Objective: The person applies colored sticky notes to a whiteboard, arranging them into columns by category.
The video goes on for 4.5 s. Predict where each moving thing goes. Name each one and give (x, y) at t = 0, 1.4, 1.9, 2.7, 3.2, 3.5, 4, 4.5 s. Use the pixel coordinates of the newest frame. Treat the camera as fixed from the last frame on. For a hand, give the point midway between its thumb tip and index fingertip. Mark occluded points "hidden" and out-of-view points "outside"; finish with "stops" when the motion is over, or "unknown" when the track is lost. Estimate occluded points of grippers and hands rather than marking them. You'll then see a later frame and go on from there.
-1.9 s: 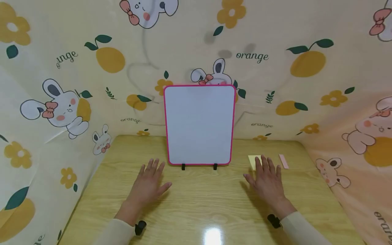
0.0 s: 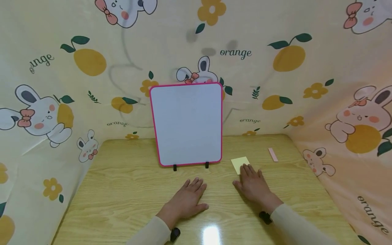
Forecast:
yellow sticky note pad: (241, 165) (210, 178) (200, 181) (189, 184) stops
right hand: (242, 174) (213, 190) (203, 195) (200, 191) (198, 192) stops

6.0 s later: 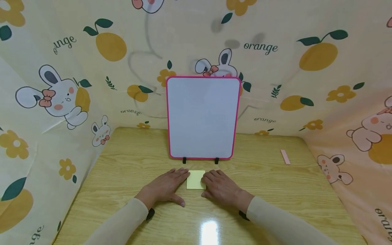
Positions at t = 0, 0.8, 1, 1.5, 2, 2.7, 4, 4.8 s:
right hand: (206, 188) (207, 187) (207, 187) (208, 184) (208, 181) (210, 180) (210, 173) (207, 168)

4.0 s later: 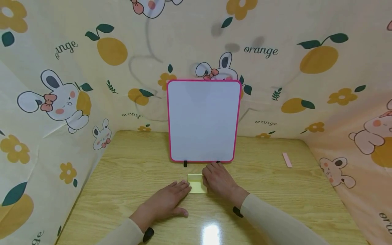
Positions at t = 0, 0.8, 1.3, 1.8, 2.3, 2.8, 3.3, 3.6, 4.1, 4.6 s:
yellow sticky note: (196, 178) (195, 174) (195, 172) (195, 170) (196, 169) (196, 168) (197, 166) (197, 166) (199, 155) (200, 139)
right hand: (211, 176) (208, 171) (208, 166) (208, 164) (209, 162) (209, 162) (211, 161) (211, 161) (214, 155) (212, 140)

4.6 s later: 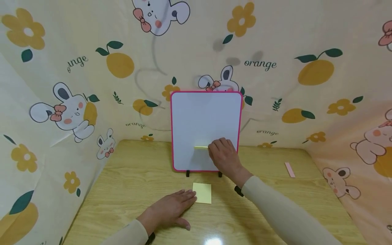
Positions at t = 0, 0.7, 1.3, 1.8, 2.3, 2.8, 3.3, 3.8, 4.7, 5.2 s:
yellow sticky note: (202, 148) (192, 118) (189, 110) (189, 112) (189, 114) (190, 117) (189, 119) (188, 118) (190, 118) (189, 115)
right hand: (214, 149) (204, 122) (200, 115) (201, 116) (200, 120) (200, 124) (195, 122) (193, 122) (197, 129) unknown

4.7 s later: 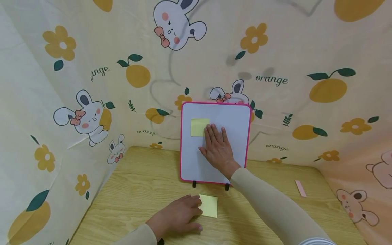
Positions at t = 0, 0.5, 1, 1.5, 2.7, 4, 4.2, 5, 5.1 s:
left hand: (205, 219) (193, 150) (214, 132) (206, 131) (202, 132) (199, 136) (199, 139) (198, 145) (198, 146)

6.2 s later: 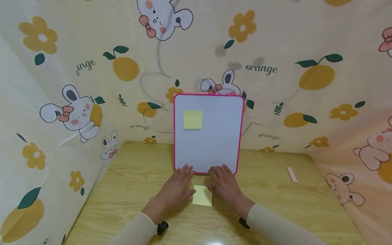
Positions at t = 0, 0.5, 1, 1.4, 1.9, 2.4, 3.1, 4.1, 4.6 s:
left hand: (198, 180) (200, 199) stops
right hand: (212, 177) (213, 197) (213, 202) (213, 203) (212, 203) (212, 203) (212, 201) (212, 198) (213, 196)

